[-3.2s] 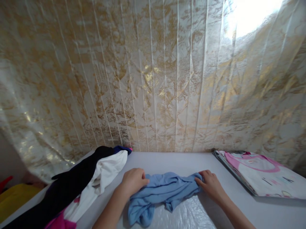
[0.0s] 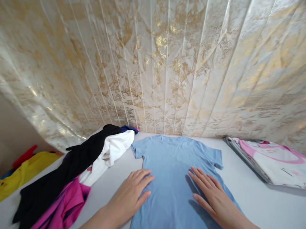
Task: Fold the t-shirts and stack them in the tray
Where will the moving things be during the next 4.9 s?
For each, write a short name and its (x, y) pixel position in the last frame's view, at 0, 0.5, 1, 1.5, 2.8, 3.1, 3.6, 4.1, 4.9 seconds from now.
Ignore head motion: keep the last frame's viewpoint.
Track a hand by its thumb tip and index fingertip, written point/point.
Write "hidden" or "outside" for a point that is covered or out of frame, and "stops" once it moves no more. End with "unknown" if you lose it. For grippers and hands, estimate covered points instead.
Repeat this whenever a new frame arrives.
light blue t-shirt: (175, 172) (179, 174) (180, 173) (180, 173) (179, 172) (179, 173) (175, 167) (176, 162) (174, 173)
left hand: (149, 186)/(155, 174) (153, 198)/(158, 179) (143, 192)/(147, 191) (141, 197)/(146, 190) outside/(147, 217) (126, 220)/(147, 213) unknown
right hand: (192, 192)/(187, 172) (178, 228)/(168, 197) (170, 225)/(151, 213) (157, 211)/(143, 208) (155, 199)/(141, 191) (151, 206)/(142, 189) (151, 210)/(140, 203) (154, 160)/(146, 156) outside/(144, 226)

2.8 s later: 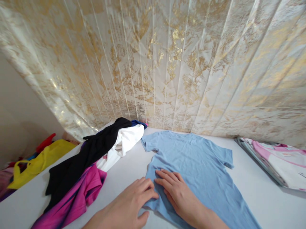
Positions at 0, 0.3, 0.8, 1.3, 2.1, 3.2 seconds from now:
light blue t-shirt: (189, 167) (190, 168) (186, 162) (186, 157) (184, 167) (185, 168)
left hand: (145, 213)/(159, 203) (140, 204)/(159, 200) unknown
right hand: (166, 189)/(152, 180) (162, 195)/(153, 179) (162, 198)/(151, 191) (164, 154)/(156, 150) (161, 216)/(156, 210) (163, 198)/(156, 204)

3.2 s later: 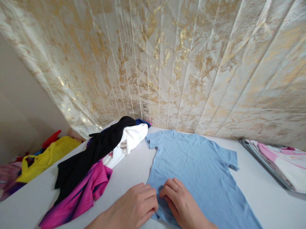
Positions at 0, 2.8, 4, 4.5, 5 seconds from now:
left hand: (154, 210)/(154, 213) (163, 219)/(166, 216) (156, 200)/(166, 186) (153, 190)/(160, 173) (163, 203)/(172, 183)
right hand: (168, 196)/(161, 201) (188, 195)/(175, 192) (163, 154)/(155, 149) (178, 185)/(166, 176) (188, 189)/(177, 182)

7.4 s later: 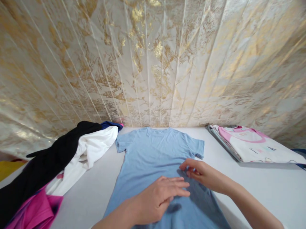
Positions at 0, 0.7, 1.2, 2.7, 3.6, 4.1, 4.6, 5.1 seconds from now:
left hand: (175, 201)/(194, 199) outside/(191, 223) outside/(203, 226) (201, 212)/(199, 211) outside/(211, 227) outside outside outside
right hand: (187, 170)/(181, 170) (194, 171)/(187, 172) (184, 168)/(181, 168) (183, 165)/(176, 162) (184, 162)/(177, 159) (188, 159)/(180, 154) (191, 169)/(184, 165) (187, 180)/(178, 178)

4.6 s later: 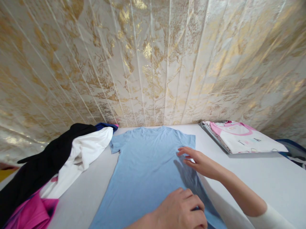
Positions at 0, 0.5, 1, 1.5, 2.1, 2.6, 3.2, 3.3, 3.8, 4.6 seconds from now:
left hand: (206, 227)/(201, 224) (206, 228)/(200, 222) (206, 227)/(200, 220) (191, 209)/(203, 212) (180, 200)/(189, 198) (162, 179)/(167, 170) (167, 226)/(168, 224) outside/(174, 228) (189, 224)/(182, 227) (191, 227)/(186, 227)
right hand: (183, 162)/(177, 159) (179, 172)/(171, 172) (184, 161)/(176, 156) (187, 169)/(177, 164) (180, 164)/(172, 158) (171, 169)/(166, 158) (171, 182)/(166, 180) (169, 176)/(168, 180) (170, 175)/(167, 172) (172, 169)/(170, 173)

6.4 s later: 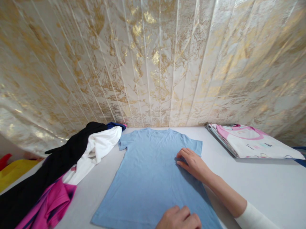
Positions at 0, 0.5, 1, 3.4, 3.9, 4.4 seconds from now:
right hand: (179, 160)/(178, 161) (178, 155)/(178, 158) (179, 154)/(178, 157) (169, 160)/(166, 149) (174, 150)/(172, 143) (169, 147)/(174, 139)

